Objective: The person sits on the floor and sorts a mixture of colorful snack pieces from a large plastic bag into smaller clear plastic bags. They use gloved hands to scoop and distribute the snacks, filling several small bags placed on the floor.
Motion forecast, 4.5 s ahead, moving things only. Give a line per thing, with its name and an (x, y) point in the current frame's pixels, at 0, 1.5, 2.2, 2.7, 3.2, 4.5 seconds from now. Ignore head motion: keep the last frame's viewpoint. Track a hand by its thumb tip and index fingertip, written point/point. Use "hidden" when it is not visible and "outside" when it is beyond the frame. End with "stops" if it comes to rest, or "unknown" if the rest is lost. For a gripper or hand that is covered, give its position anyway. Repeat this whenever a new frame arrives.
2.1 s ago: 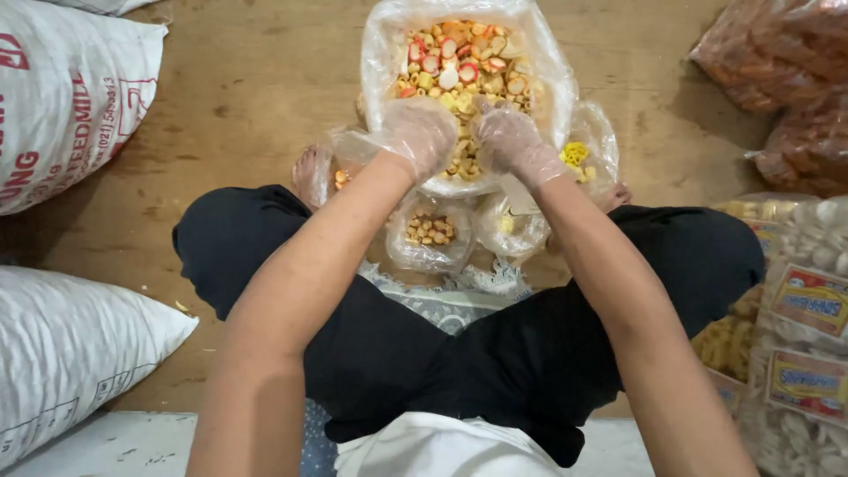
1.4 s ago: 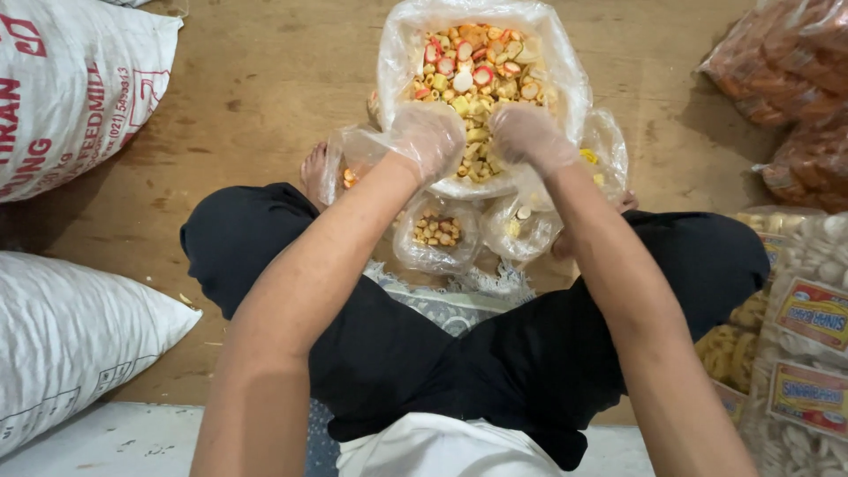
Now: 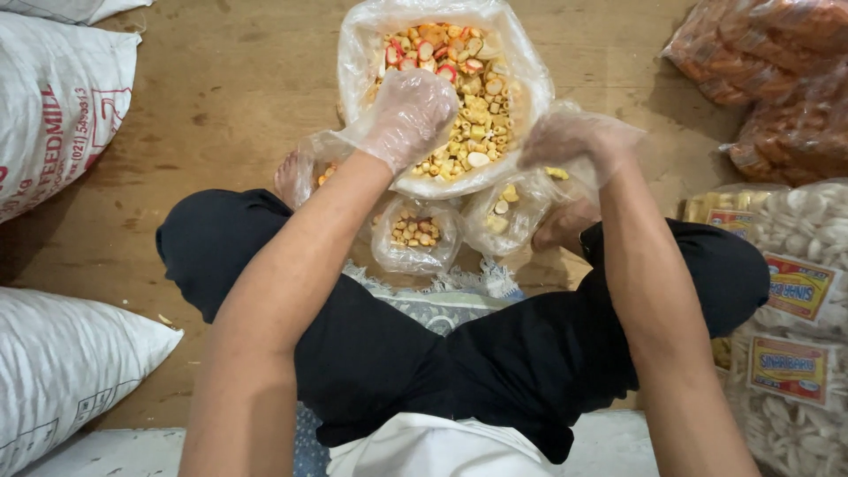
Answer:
left hand: (437, 117)/(431, 129) (448, 118)/(444, 137) (437, 90)/(439, 104) (406, 137)/(398, 149) (397, 131)/(393, 151) (456, 81)/(449, 117)
right hand: (517, 160)/(533, 150) (479, 126)/(471, 135) (498, 190)/(506, 188) (465, 122)/(456, 99) (469, 127)/(448, 101) (473, 118)/(458, 109)

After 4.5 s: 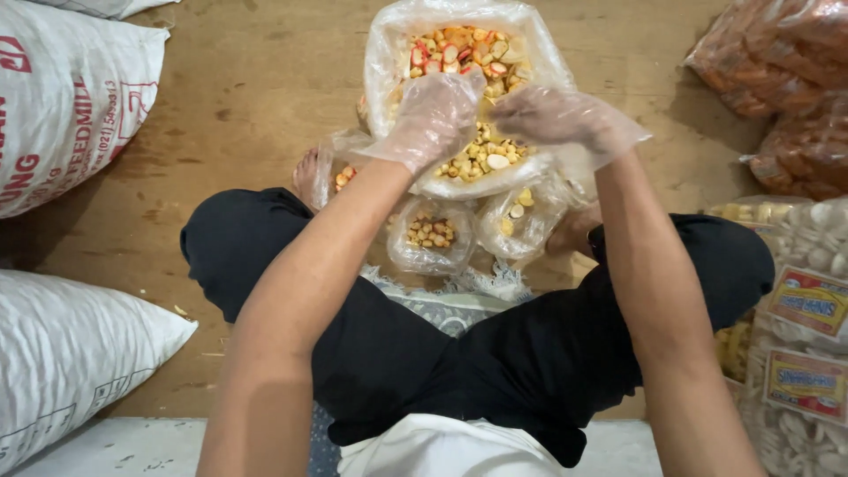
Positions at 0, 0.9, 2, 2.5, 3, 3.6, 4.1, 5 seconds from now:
left hand: (477, 88)/(469, 123) (494, 119)/(491, 120) (483, 119)/(503, 120) (463, 100)/(490, 107) (459, 100)/(478, 113) (439, 95)/(447, 115) (433, 146)/(429, 144) (432, 141)/(433, 120)
right hand: (494, 124)/(477, 114) (525, 115)/(521, 117) (515, 123)/(513, 121) (555, 197)/(535, 192) (484, 164)/(504, 184) (503, 151)/(502, 166) (494, 158)/(496, 159) (538, 163)/(550, 162)

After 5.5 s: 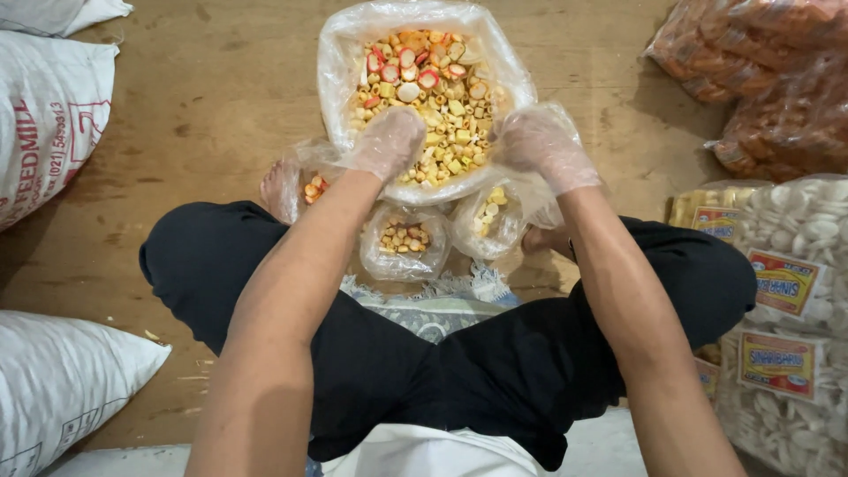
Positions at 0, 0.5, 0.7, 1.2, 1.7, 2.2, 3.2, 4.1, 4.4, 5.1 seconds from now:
left hand: (408, 141)/(405, 146) (479, 145)/(478, 136) (464, 150)/(460, 150) (423, 160)/(422, 155) (426, 157)/(424, 162) (425, 155)/(422, 160) (522, 131)/(512, 136) (486, 113)/(489, 124) (493, 123)/(484, 140) (474, 132)/(471, 148)
right hand: (485, 169)/(503, 158) (474, 145)/(484, 137) (494, 173)/(503, 172) (505, 192)/(513, 177) (514, 185)/(515, 174) (513, 173)/(518, 167) (539, 134)/(545, 124) (551, 203)/(563, 198) (560, 181)/(598, 177) (556, 201)/(571, 170)

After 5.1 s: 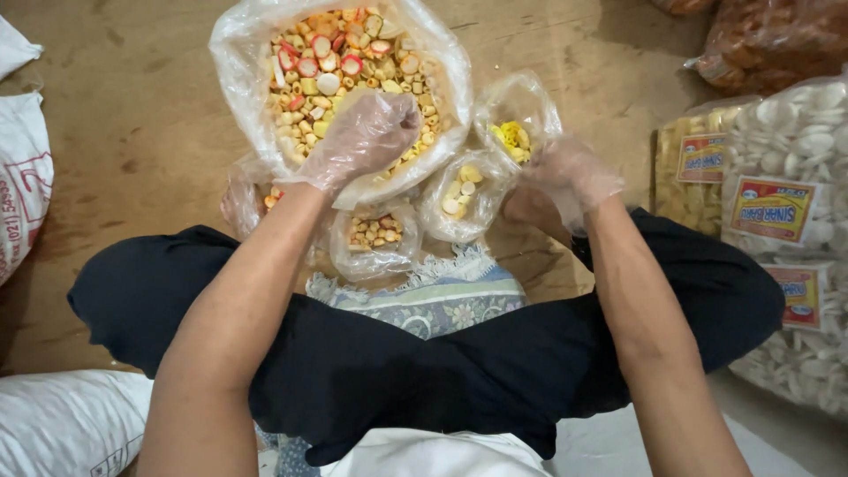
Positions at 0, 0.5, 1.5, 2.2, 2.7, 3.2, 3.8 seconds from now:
small clear bag of yellow snacks: (517, 129) (517, 129) (517, 129) (491, 135) (519, 112) (528, 106) (528, 106)
left hand: (409, 118)/(411, 135) (400, 134)/(405, 140) (291, 131)/(295, 135) (347, 107)/(350, 105) (337, 99)/(342, 104) (445, 97)/(419, 106) (393, 88)/(381, 103)
right hand: (516, 172)/(528, 134) (528, 96)/(543, 107) (400, 133)/(406, 142) (479, 119)/(473, 116) (569, 111)/(539, 90) (485, 116)/(461, 70) (530, 126)/(540, 71)

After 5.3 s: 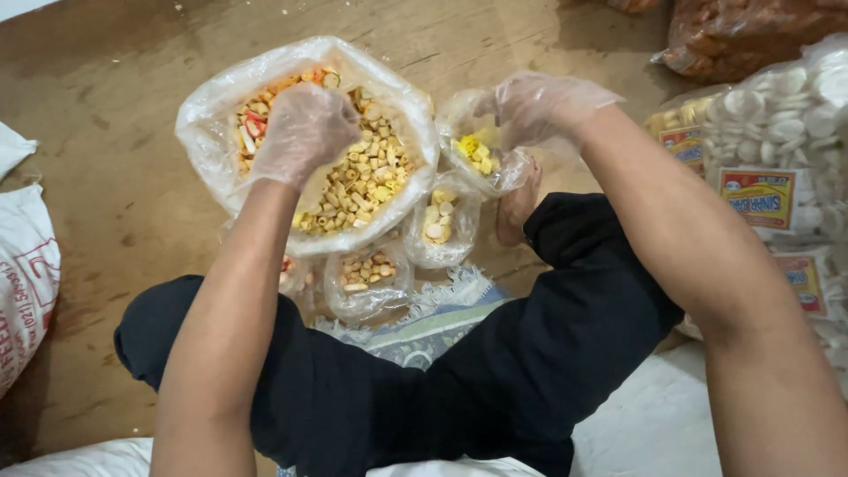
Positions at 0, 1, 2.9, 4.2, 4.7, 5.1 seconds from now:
left hand: (343, 124)/(343, 140) (314, 183)/(315, 188) (433, 139)/(433, 127) (359, 150)/(353, 181) (358, 155)/(363, 170) (363, 150)/(370, 169)
right hand: (510, 146)/(466, 122) (472, 164)/(449, 150) (415, 142)/(415, 144) (459, 158)/(458, 134) (430, 161)/(440, 146) (418, 164)/(431, 145)

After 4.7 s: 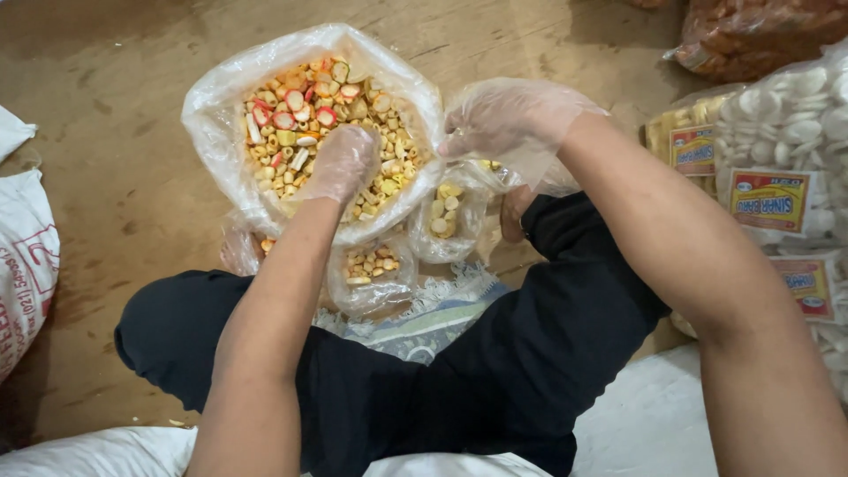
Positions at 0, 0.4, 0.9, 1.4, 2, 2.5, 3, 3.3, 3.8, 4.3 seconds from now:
yellow snack piece: hidden hidden hidden (404, 130) (464, 117) hidden hidden hidden hidden hidden
left hand: (362, 144)/(367, 160) (367, 139)/(375, 159) (357, 147)/(352, 168) (405, 147)/(402, 144) (412, 139)/(407, 138) (365, 142)/(365, 157) (380, 158)/(378, 168) (389, 167)/(394, 172) (368, 142)/(377, 165) (382, 109)/(378, 107)
right hand: (438, 151)/(448, 136) (425, 154)/(438, 135) (427, 153)/(438, 131) (445, 162)/(415, 115) (478, 120)/(473, 128) (504, 131)/(505, 145) (436, 201)/(467, 187) (401, 196)/(413, 186) (417, 137)/(404, 112) (393, 129)/(387, 115)

